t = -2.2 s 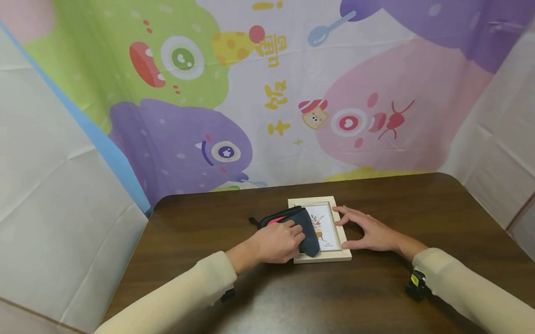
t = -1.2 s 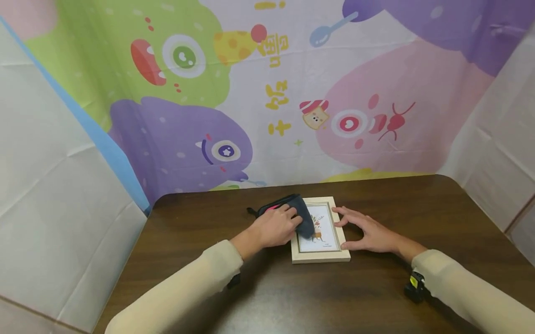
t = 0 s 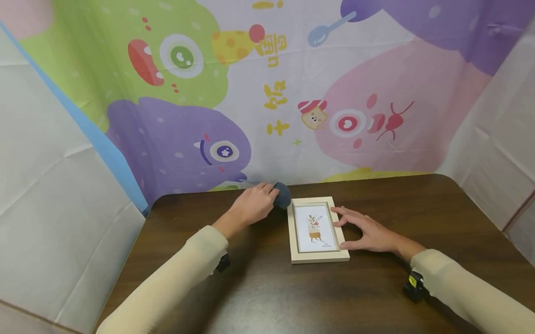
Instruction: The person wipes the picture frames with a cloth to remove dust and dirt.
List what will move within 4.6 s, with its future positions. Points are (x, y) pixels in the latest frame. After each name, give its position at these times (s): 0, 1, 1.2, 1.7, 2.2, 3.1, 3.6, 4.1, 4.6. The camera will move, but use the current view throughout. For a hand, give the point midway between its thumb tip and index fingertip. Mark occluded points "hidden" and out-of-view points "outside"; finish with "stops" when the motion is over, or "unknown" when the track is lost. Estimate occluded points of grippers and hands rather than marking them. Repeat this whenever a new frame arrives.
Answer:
dark gray cleaning cloth: (275, 196) (273, 209) (273, 209) (277, 211) (278, 212) (279, 243) (280, 263) (279, 251) (278, 232)
left hand: (272, 194) (273, 191) (274, 191) (277, 192) (279, 195) (280, 220) (283, 235) (280, 223) (277, 205)

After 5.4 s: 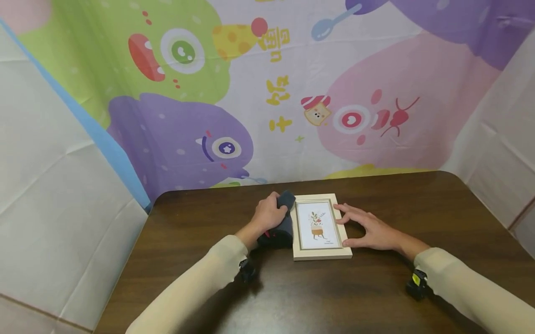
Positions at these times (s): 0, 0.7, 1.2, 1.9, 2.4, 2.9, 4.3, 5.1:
dark gray cleaning cloth: (280, 225) (281, 252) (282, 259) (281, 239) (280, 229) (280, 211) (304, 200) (313, 196)
left hand: (280, 200) (283, 225) (284, 233) (282, 212) (281, 202) (277, 186) (302, 202) (314, 197)

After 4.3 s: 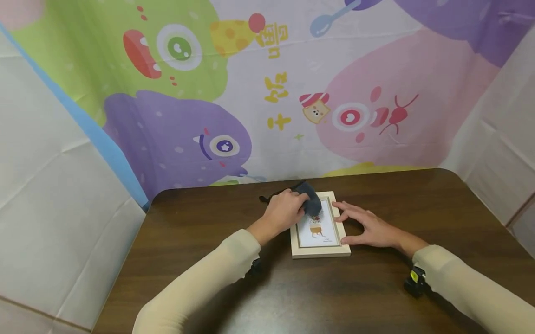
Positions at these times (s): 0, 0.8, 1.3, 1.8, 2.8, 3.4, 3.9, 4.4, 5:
dark gray cleaning cloth: (303, 199) (311, 194) (319, 190) (318, 191) (303, 197) (307, 223) (303, 214) (300, 197) (300, 197)
left hand: (300, 200) (313, 195) (321, 189) (316, 194) (304, 201) (313, 230) (305, 216) (302, 200) (294, 197)

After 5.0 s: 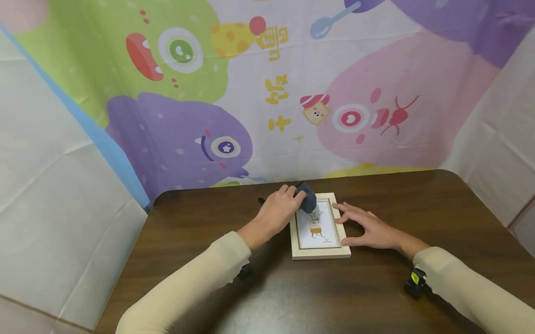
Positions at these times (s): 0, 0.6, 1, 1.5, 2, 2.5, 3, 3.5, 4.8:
dark gray cleaning cloth: (301, 198) (299, 205) (310, 216) (329, 250) (329, 278) (334, 290) stops
left hand: (295, 198) (289, 201) (301, 211) (329, 244) (338, 283) (344, 304) (349, 316) (352, 289) (287, 214)

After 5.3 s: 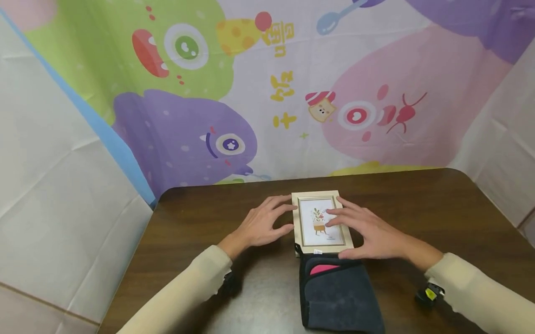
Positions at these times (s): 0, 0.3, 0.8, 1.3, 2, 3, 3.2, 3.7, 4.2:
dark gray cleaning cloth: (339, 292) (339, 292) (339, 292) (339, 292) (338, 293) (334, 289) (333, 288) (332, 287) (329, 280)
left hand: (291, 215) (293, 218) (297, 222) (295, 225) stops
right hand: (327, 237) (323, 252) (322, 283) (322, 307) (324, 318) (330, 303) (330, 299) (326, 288) (322, 276)

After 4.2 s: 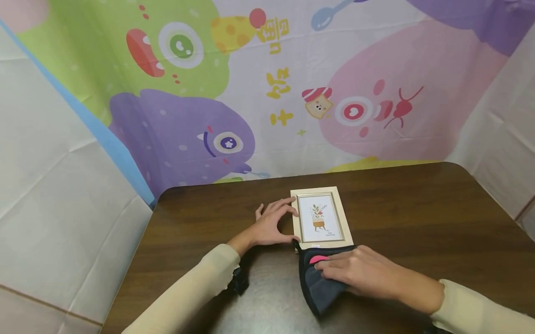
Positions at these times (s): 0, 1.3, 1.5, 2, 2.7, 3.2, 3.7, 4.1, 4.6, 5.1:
dark gray cleaning cloth: (328, 276) (350, 215) (350, 206) (358, 182) (350, 184) (344, 192) (345, 192) (348, 196) (352, 210) (356, 220)
right hand: (321, 272) (342, 214) (347, 205) (355, 183) (348, 175) (336, 183) (337, 183) (338, 186) (343, 201) (345, 209)

